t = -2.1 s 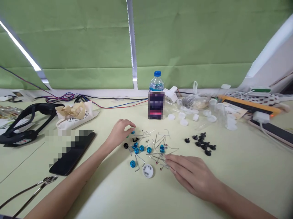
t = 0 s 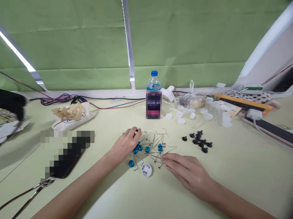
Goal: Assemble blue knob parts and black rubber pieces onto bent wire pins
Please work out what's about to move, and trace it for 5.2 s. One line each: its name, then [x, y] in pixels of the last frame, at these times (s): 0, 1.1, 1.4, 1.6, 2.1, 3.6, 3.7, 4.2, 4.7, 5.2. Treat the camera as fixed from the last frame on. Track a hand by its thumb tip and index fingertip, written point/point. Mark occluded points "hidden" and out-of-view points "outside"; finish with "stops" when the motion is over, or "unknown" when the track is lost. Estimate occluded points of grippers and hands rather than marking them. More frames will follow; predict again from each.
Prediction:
silver hex key: hidden [167, 158] [167, 156] [168, 155] [166, 159] [165, 158] [165, 158] [168, 164] [165, 165] [164, 160]
black metal knob: hidden [141, 133] [150, 148] [156, 153] [157, 158] [155, 162] [151, 157] [156, 168] [154, 165] [153, 162]
left hand: [128, 136]/[140, 131] [145, 136]/[144, 132] [156, 156]/[152, 147] [157, 153]/[156, 150] [161, 162]/[156, 158] [159, 159]/[158, 166] [158, 158]/[160, 165] [161, 162]/[160, 168] [160, 162]/[160, 170] [159, 163]/[161, 171]
right hand: [171, 166]/[164, 162] [173, 157]/[173, 165] [174, 156]/[171, 161] [176, 158]/[174, 164] [174, 162]/[172, 169] [178, 159]/[168, 151] [179, 149]/[171, 164] [174, 168]/[163, 157] [169, 166]/[164, 171] [167, 162]/[168, 178]

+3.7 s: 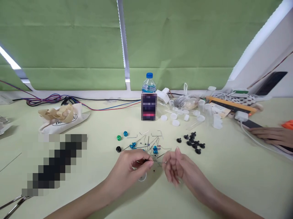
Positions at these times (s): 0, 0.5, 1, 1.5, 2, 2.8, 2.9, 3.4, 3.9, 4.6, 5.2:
silver hex key: [160, 162] [162, 168] [160, 169] [159, 164] [159, 163] [159, 161] [161, 156] [154, 161] [158, 165] [157, 159] [159, 155]
black metal knob: [146, 161] [151, 172] [149, 169] [147, 166] [148, 164] [139, 158] [135, 159] hidden hidden [127, 137] hidden
left hand: [153, 162]/[155, 169] [156, 166]/[154, 173] [155, 166]/[155, 174] [153, 167]/[156, 175] [154, 168]/[156, 175] [147, 161]/[148, 168] [144, 163]/[145, 170] [145, 162]/[147, 170] [144, 158]/[146, 166] [131, 140]/[131, 139] [126, 140]/[130, 143]
right hand: [174, 152]/[166, 168] [169, 173]/[158, 161] [164, 170]/[159, 175] [162, 166]/[163, 182] [162, 167]/[166, 186] [171, 157]/[170, 172] [172, 154]/[170, 168] [166, 171]/[158, 176] [165, 162]/[155, 170] [167, 162]/[159, 159] [165, 152]/[162, 153]

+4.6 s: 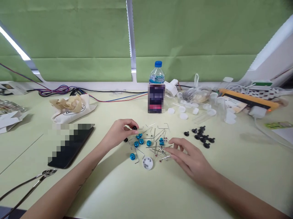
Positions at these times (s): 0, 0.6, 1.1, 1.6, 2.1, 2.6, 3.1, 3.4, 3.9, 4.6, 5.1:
silver hex key: [164, 150] [167, 147] [168, 147] [168, 148] [166, 152] [164, 157] [172, 159] [168, 156] [175, 170] [169, 158] [169, 160]
blue metal knob: [139, 136] [139, 136] [144, 138] [152, 140] [159, 152] [159, 154] [159, 163] hidden hidden hidden [155, 159]
left hand: [138, 132]/[138, 130] [133, 131]/[137, 134] [145, 134]/[141, 137] [153, 132]/[155, 138] [161, 148]/[166, 151] [163, 156]/[164, 158] [166, 157]/[164, 166] [161, 155]/[165, 161] [157, 161]/[165, 163] [159, 156]/[164, 161] [163, 152]/[161, 160]
right hand: [174, 154]/[166, 151] [172, 145]/[169, 145] [174, 144]/[170, 145] [174, 146]/[170, 147] [171, 156]/[170, 165] [167, 157]/[169, 169] [181, 168]/[168, 160] [173, 156]/[174, 173] [172, 151]/[170, 175] [172, 149]/[172, 168] [182, 167]/[166, 156]

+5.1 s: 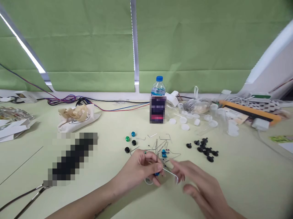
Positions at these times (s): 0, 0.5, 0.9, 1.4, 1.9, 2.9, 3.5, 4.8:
silver hex key: [171, 173] [169, 169] [168, 167] [171, 170] [171, 177] [169, 159] [167, 168] [166, 166]
blue metal knob: [157, 173] [157, 167] [155, 163] [156, 164] [159, 179] [139, 145] [143, 146] [140, 145]
left hand: [165, 165]/[163, 173] [162, 168]/[165, 174] [161, 165]/[162, 172] [164, 167]/[162, 175] [168, 172]/[163, 178] [148, 147]/[148, 153] [147, 142]/[148, 146] [113, 146]/[118, 141]
right hand: [184, 182]/[168, 170] [176, 173]/[171, 178] [178, 161]/[173, 181] [181, 167]/[168, 170] [175, 183]/[166, 166] [175, 159]/[177, 171] [171, 163]/[176, 178] [171, 162]/[172, 175]

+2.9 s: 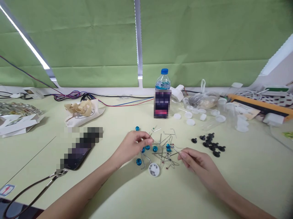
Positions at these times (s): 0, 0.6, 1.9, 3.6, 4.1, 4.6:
silver hex key: [174, 153] [172, 161] [170, 160] hidden [175, 152] [186, 137]
left hand: [153, 141]/[153, 147] [151, 137]/[152, 141] [118, 139]/[123, 135] [145, 134]/[148, 131] [152, 148]/[155, 142] [149, 143]/[151, 136]
right hand: [181, 153]/[182, 164] [176, 157]/[181, 171] [176, 157]/[177, 168] unknown

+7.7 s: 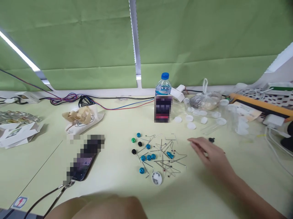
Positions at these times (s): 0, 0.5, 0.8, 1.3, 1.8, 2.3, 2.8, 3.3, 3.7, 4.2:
blue metal knob: [139, 135] [139, 135] [139, 135] [139, 135] [139, 135] [138, 137] hidden hidden hidden [202, 156]
black metal knob: [140, 144] [140, 144] [140, 144] [140, 144] [140, 144] [150, 144] [161, 144] [206, 158] [208, 165] [209, 166]
green metal knob: [134, 140] [134, 140] [134, 140] [134, 140] [134, 140] [135, 140] [136, 140] [172, 149] [186, 155] [201, 161]
clear plastic tube with white cap: hidden hidden [214, 124] [166, 121] stops

